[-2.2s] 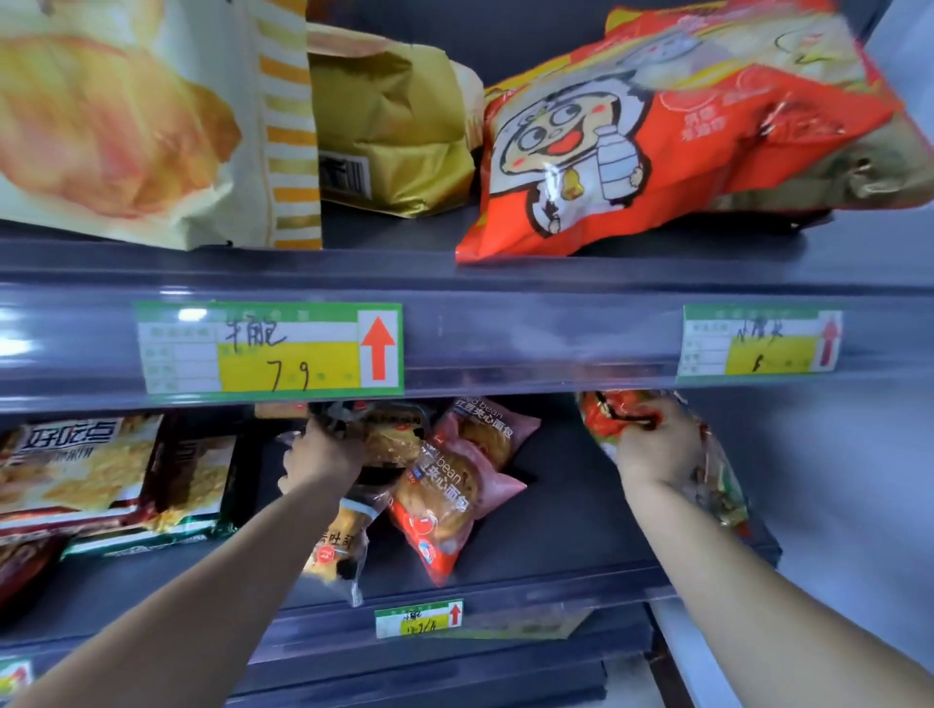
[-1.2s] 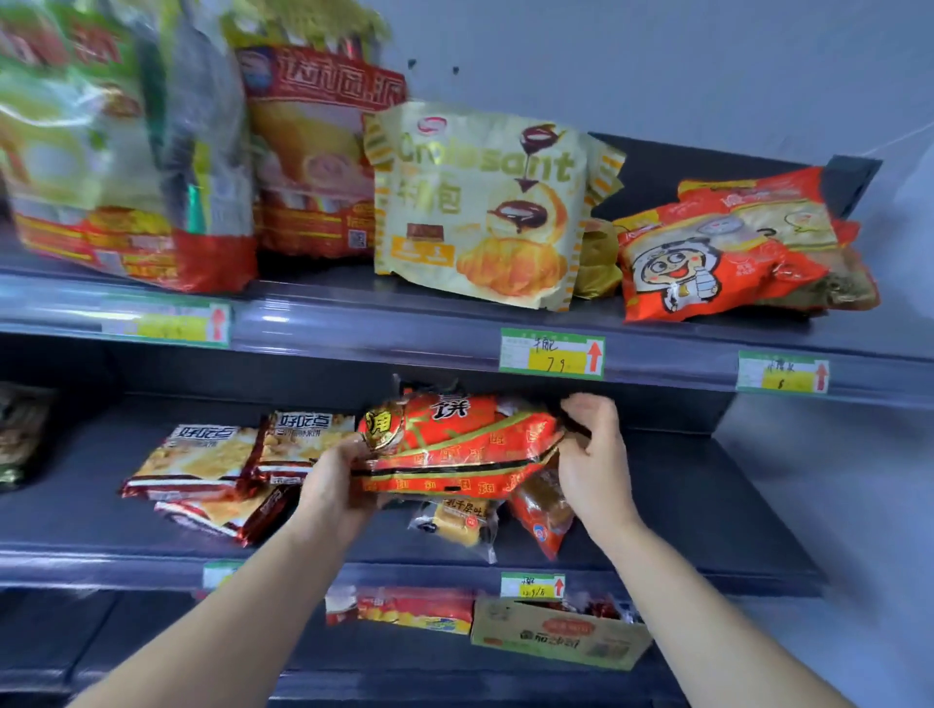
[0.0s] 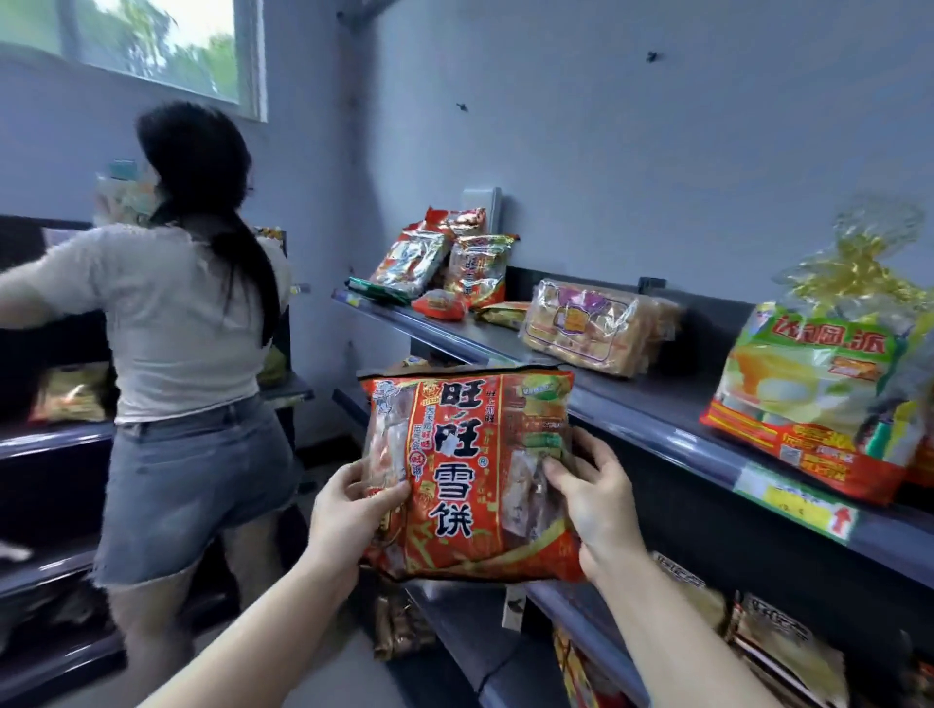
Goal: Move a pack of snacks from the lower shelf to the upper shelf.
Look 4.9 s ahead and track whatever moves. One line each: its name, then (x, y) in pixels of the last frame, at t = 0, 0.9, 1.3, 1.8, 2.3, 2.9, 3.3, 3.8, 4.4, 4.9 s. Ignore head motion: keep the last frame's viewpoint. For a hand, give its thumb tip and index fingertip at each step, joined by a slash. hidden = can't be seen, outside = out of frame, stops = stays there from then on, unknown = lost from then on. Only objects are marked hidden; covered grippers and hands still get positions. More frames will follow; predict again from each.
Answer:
red snow rice cracker bag: (467, 474) (455, 292) (502, 247) (516, 268) (499, 284) (479, 290) (479, 290) (479, 290) hidden hidden
pink red bean bread pack: (439, 305) (439, 305) (439, 305) (424, 283) (411, 267) (434, 282) (454, 293) (514, 343) (707, 621) outside
left hand: (412, 488)/(383, 465) (389, 270)/(381, 265) (417, 284)/(411, 291) (410, 281)/(409, 276) (390, 270)/(388, 267) (424, 276)/(420, 262) (443, 310)/(442, 288) (496, 369)/(490, 333) (672, 602)/(665, 598) outside
right hand: (542, 458)/(560, 431) (465, 285)/(469, 280) (497, 246)/(498, 250) (497, 257)/(496, 261) (464, 272)/(475, 272) (444, 290)/(450, 274) (454, 305)/(461, 290) (503, 361)/(519, 343) (705, 658)/(723, 653) outside

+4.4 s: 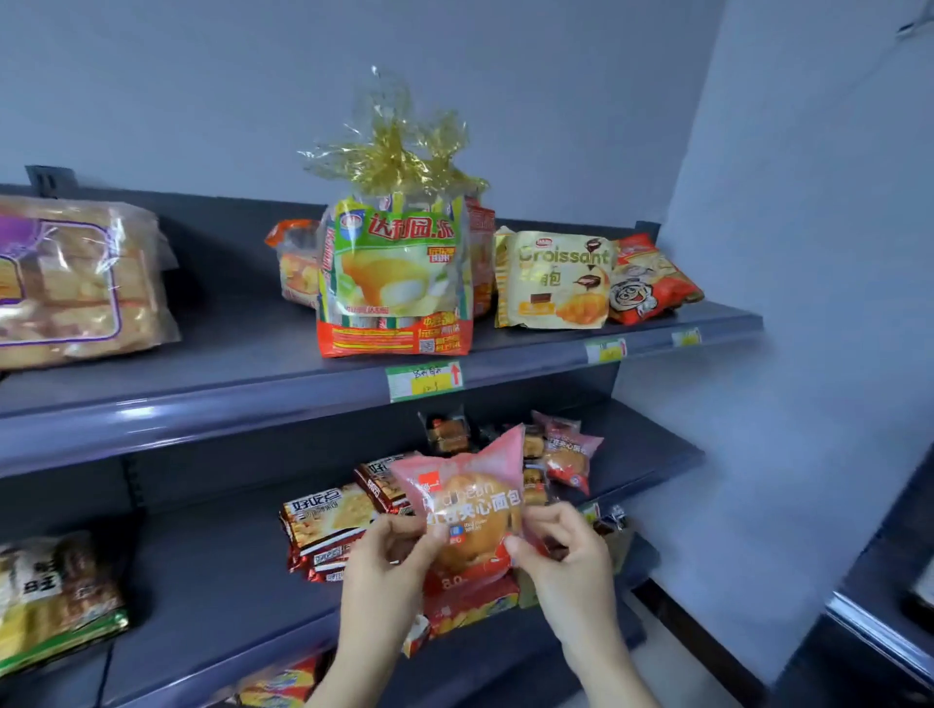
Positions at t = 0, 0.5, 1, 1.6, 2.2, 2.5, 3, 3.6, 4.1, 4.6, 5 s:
pink red bean bread pack: (470, 518) (531, 473) (535, 452) (540, 443) stops
red Wangzai mini bun bag: (642, 285) (642, 285) (642, 285) (642, 285) (642, 285) (642, 285) (629, 276) (627, 290) (613, 290) stops
red and gold snack bags: hidden hidden (659, 267) (659, 267) (659, 267) (659, 267) (659, 267) (653, 272) (648, 264) (620, 267) (624, 271)
left hand: (448, 533)/(432, 537) (513, 468)/(506, 480) (530, 449)/(525, 455) (541, 450)/(528, 442) (608, 382)/(601, 382) (651, 309)/(644, 311) (599, 287)/(591, 217) (673, 289)/(652, 252) (676, 242)/(634, 223) (638, 253)/(602, 229) (639, 254)/(609, 234)
right hand: (500, 543)/(514, 527) (552, 487)/(558, 465) (557, 463)/(559, 452) (570, 455)/(563, 446) (640, 358)/(632, 355) (667, 276)/(664, 272) (648, 285)/(658, 276) (680, 258)/(670, 263) (657, 257)/(651, 242) (652, 265)/(642, 251) (643, 279)/(635, 271)

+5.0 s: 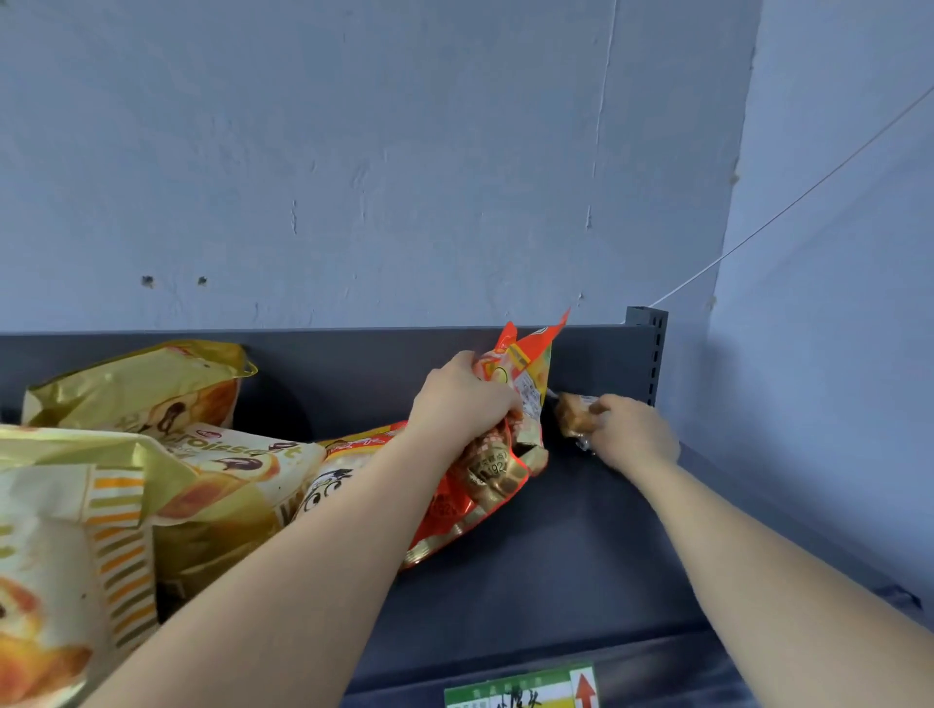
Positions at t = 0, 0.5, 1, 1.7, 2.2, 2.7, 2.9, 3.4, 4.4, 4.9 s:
small clear toast pack: (579, 418) (677, 303) (454, 371) outside outside outside outside outside hidden hidden
red and gold snack bags: (504, 431) (533, 472) (520, 462) (520, 462) (520, 462) (520, 462) hidden hidden hidden hidden
left hand: (514, 400)/(475, 352) (565, 390)/(519, 384) (305, 349)/(300, 299) outside outside outside outside outside unknown
right hand: (596, 432)/(590, 411) (732, 323)/(698, 323) (497, 349)/(462, 365) outside outside outside outside outside outside outside

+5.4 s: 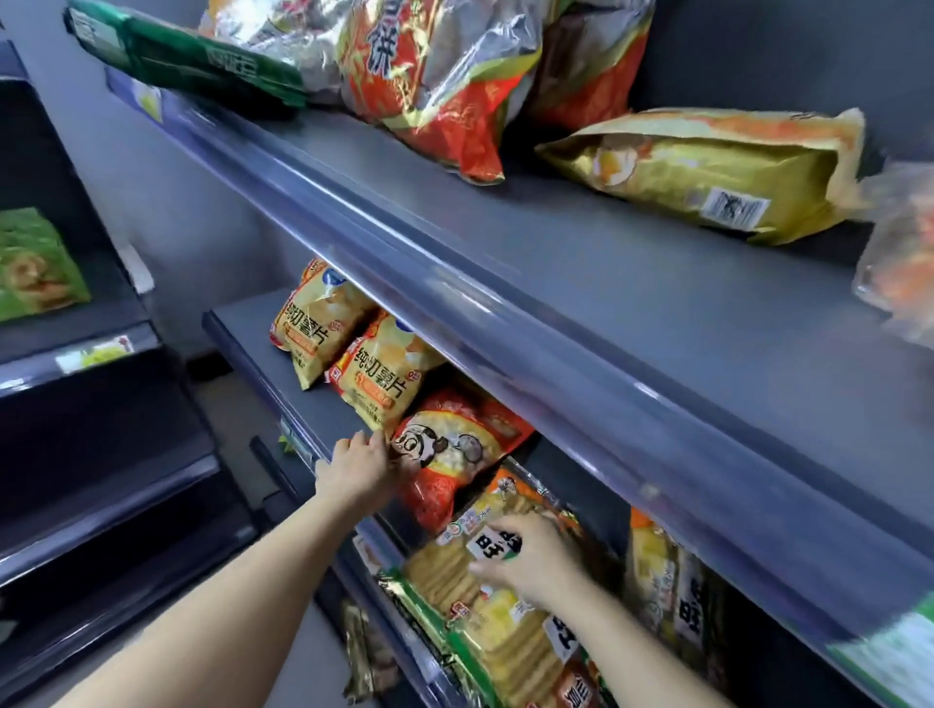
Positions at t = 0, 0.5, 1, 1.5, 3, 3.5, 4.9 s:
red Wangzai mini bun bag: (452, 445) (454, 437) (509, 468) outside hidden hidden hidden
left hand: (418, 464)/(379, 438) (421, 444)/(404, 437) (461, 506)/(447, 486) outside unknown
right hand: (467, 561)/(484, 507) (461, 573)/(486, 521) (496, 502)/(539, 501) outside unknown

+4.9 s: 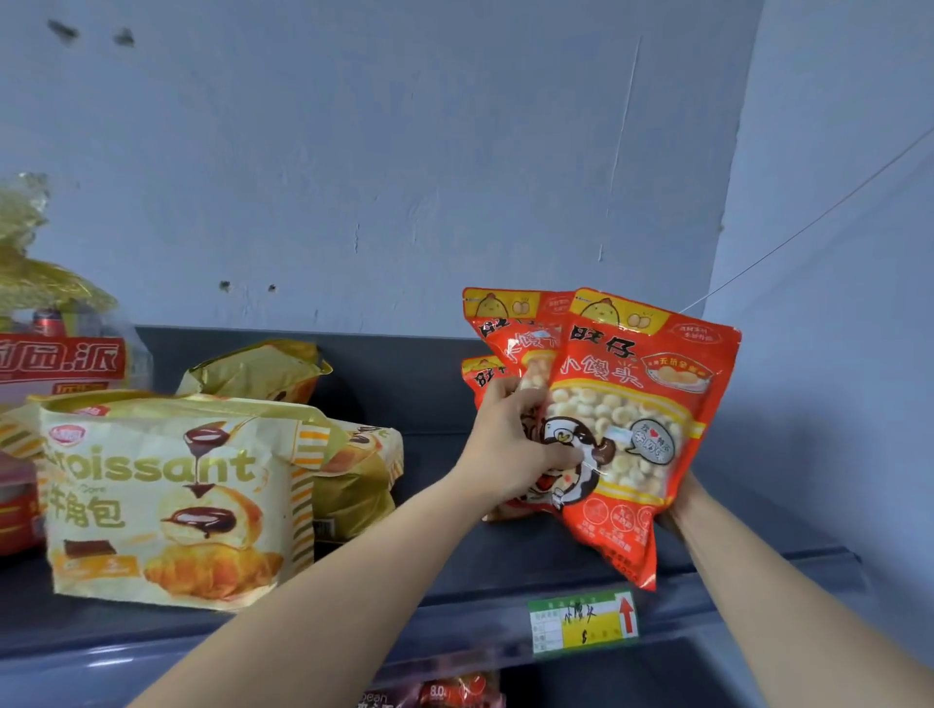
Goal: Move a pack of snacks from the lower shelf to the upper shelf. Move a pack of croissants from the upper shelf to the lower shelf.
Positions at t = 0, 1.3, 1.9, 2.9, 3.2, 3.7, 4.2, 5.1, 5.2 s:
red Wangzai mini bun bag: (628, 426) (540, 442) stops
red Wangzai mini bun bag: (522, 343) (396, 469) stops
red and gold snack bags: (489, 382) (590, 453) stops
cream croissant bag: (175, 496) (162, 517) (253, 504) (236, 429) stops
left hand: (586, 455)/(557, 404) (186, 533)/(256, 420) (294, 493)/(318, 402) outside outside outside outside outside outside
right hand: (644, 430)/(604, 434) (226, 386)/(247, 381) (354, 355)/(364, 360) outside (34, 351)/(49, 302) outside outside outside outside

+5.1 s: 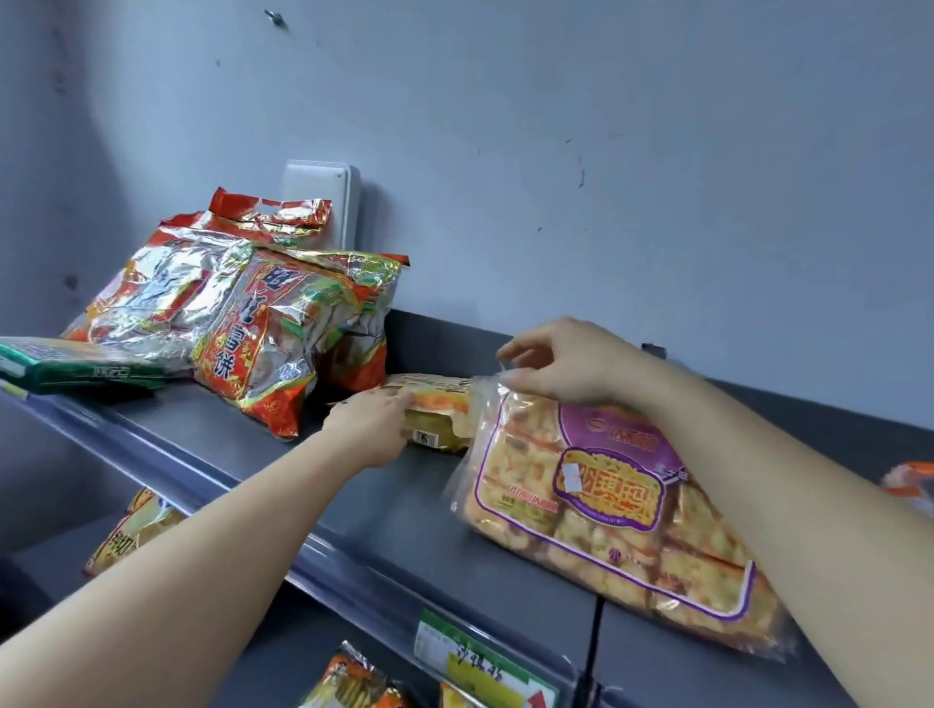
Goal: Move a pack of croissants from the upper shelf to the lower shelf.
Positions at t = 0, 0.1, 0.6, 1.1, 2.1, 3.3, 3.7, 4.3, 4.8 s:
cream croissant bag: (426, 410) (427, 410) (403, 358) (481, 356) hidden hidden hidden hidden hidden
left hand: (403, 430)/(410, 395) (392, 416)/(407, 398) (387, 337)/(385, 346) (498, 448)/(482, 423) unknown
right hand: (498, 379)/(492, 355) (479, 389)/(472, 366) (483, 396)/(479, 377) (523, 333)/(535, 343) unknown

